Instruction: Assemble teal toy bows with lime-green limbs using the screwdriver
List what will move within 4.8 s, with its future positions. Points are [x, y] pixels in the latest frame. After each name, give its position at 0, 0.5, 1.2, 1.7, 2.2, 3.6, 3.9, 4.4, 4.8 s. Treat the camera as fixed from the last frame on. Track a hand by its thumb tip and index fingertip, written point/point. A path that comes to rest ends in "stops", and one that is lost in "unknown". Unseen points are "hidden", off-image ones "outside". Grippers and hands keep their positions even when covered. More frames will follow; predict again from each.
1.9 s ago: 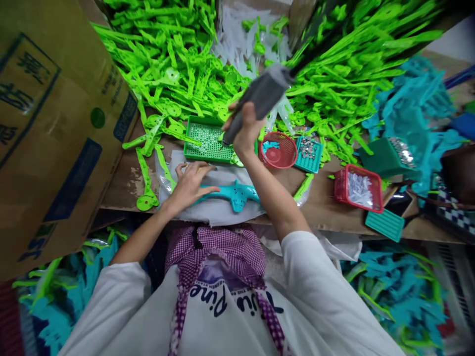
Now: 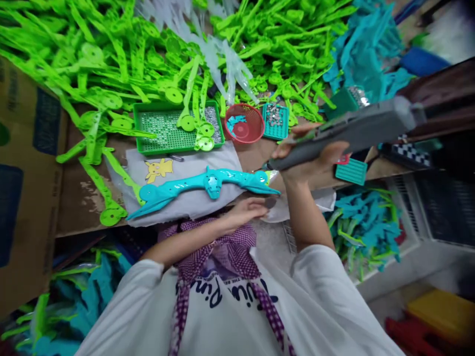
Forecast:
grey electric screwdriver: [341, 136] [347, 159] [353, 185] [341, 129] [219, 88] [209, 70] [199, 63] [209, 51] [209, 51]
small white plastic pin: hidden hidden hidden hidden hidden hidden [244, 155] [240, 168] [242, 169]
left hand: [268, 209]/[265, 204] [281, 190]/[283, 194] [282, 193]/[284, 195] [275, 186]/[261, 163] [211, 141]/[197, 111] [208, 132]/[198, 118] [202, 133]/[189, 113] [206, 146]/[204, 136] [207, 147]/[203, 134]

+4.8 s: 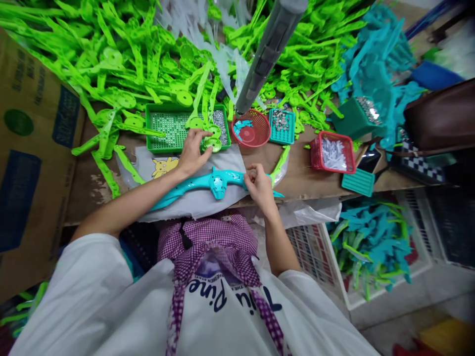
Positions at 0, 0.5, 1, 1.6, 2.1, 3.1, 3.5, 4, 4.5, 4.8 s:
teal toy bow with lime-green limbs: [218, 182] [218, 182] [218, 182] [217, 183] [221, 188] [230, 195] [226, 197] [218, 198] [214, 191] [210, 189]
left hand: [214, 148]/[211, 135] [213, 146]/[209, 135] [215, 145]/[207, 134] [140, 198]/[121, 187] [124, 223]/[117, 207] [129, 212]/[139, 205] [118, 213]/[133, 207] [107, 207]/[117, 207] [113, 193]/[118, 193] [111, 187]/[113, 188]
right hand: [245, 175]/[246, 170] [245, 176]/[243, 172] [238, 177]/[240, 173] [185, 189]/[173, 202] [177, 188]/[180, 210] [178, 206]/[169, 221] [174, 208]/[169, 225] [202, 231]/[195, 224] [283, 167]/[286, 163] [286, 158]/[287, 166]

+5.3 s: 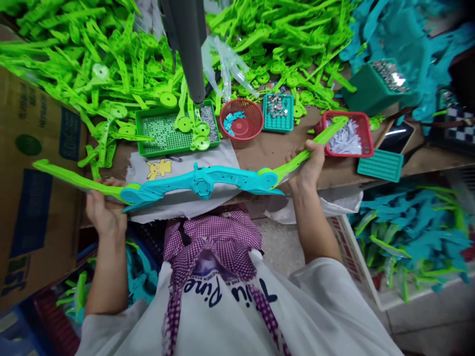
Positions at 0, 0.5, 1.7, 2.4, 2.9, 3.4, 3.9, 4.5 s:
teal toy bow with lime-green limbs: [202, 180] [201, 174] [210, 177] [210, 181] [211, 181] [213, 182] [200, 163] [202, 179]
left hand: [99, 190]/[96, 186] [268, 191]/[260, 179] [184, 190]/[184, 178] [169, 196]/[168, 192] [174, 198]/[176, 193] [194, 196]/[194, 185] [174, 175]/[173, 179] [174, 193]/[173, 187]
right hand: [310, 136]/[305, 149] [310, 116]/[302, 130] [292, 158]/[291, 168] [238, 178]/[235, 172] [244, 181]/[238, 172] [297, 143]/[294, 142] [303, 158]/[296, 158] [297, 150]/[286, 141]

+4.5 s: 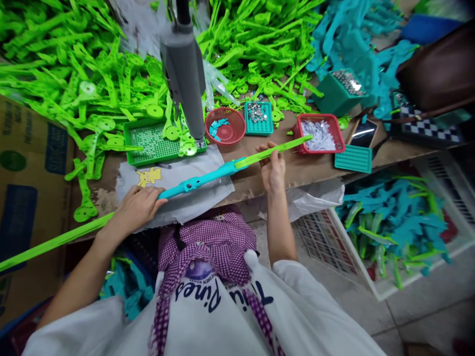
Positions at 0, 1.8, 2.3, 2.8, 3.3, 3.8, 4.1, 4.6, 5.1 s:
teal toy bow with lime-green limbs: [191, 184] [194, 183] [195, 183] [194, 182] [195, 182] [195, 185] [195, 185] [195, 181] [202, 179]
small hammer with black handle: hidden hidden hidden hidden [260, 117] [265, 197] [257, 185] [286, 188] [221, 196]
left hand: [165, 200]/[164, 195] [183, 199]/[185, 185] [183, 198]/[185, 185] [183, 200]/[184, 185] [189, 197]/[186, 178] [188, 200]/[199, 188] [188, 200]/[199, 187] [188, 197]/[199, 186] [153, 212]/[146, 202]

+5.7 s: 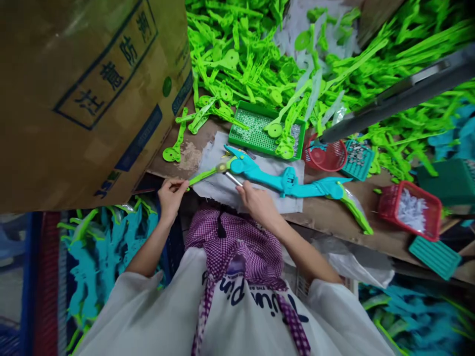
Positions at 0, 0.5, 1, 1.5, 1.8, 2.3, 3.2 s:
teal toy bow with lime-green limbs: [289, 182] [289, 181] [277, 169] [311, 168] [312, 173] [308, 186] [301, 213]
small hammer with black handle: [239, 184] [237, 162] [212, 108] [211, 125] stops
left hand: [188, 184]/[182, 185] [191, 190]/[185, 182] [181, 166]/[174, 163] [182, 150]/[171, 143] [268, 183]/[267, 157] [290, 178]/[268, 195] unknown
right hand: [240, 191]/[244, 195] [235, 163]/[233, 170] [201, 93]/[208, 104] [314, 180]/[321, 164] [317, 173]/[313, 165] [350, 203]/[348, 190] [244, 269]/[236, 264]

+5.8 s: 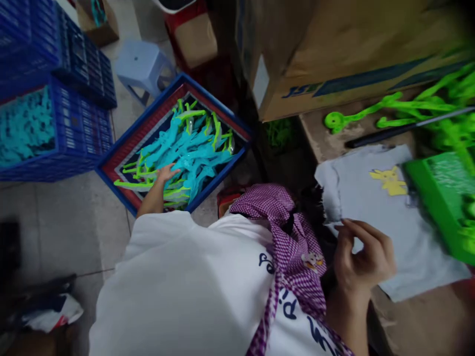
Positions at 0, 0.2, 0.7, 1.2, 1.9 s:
teal toy bow with lime-green limbs: [182, 163] [187, 171] [194, 171] [197, 168] [196, 167]
left hand: [183, 168]/[174, 165] [179, 172]/[171, 170] [188, 181]/[184, 177] [186, 181]/[180, 177] [189, 181]/[184, 172]
right hand: [339, 228]/[339, 221] [317, 219]/[315, 211] [296, 209]/[293, 202] [297, 218]/[294, 210] [285, 213]/[282, 207]

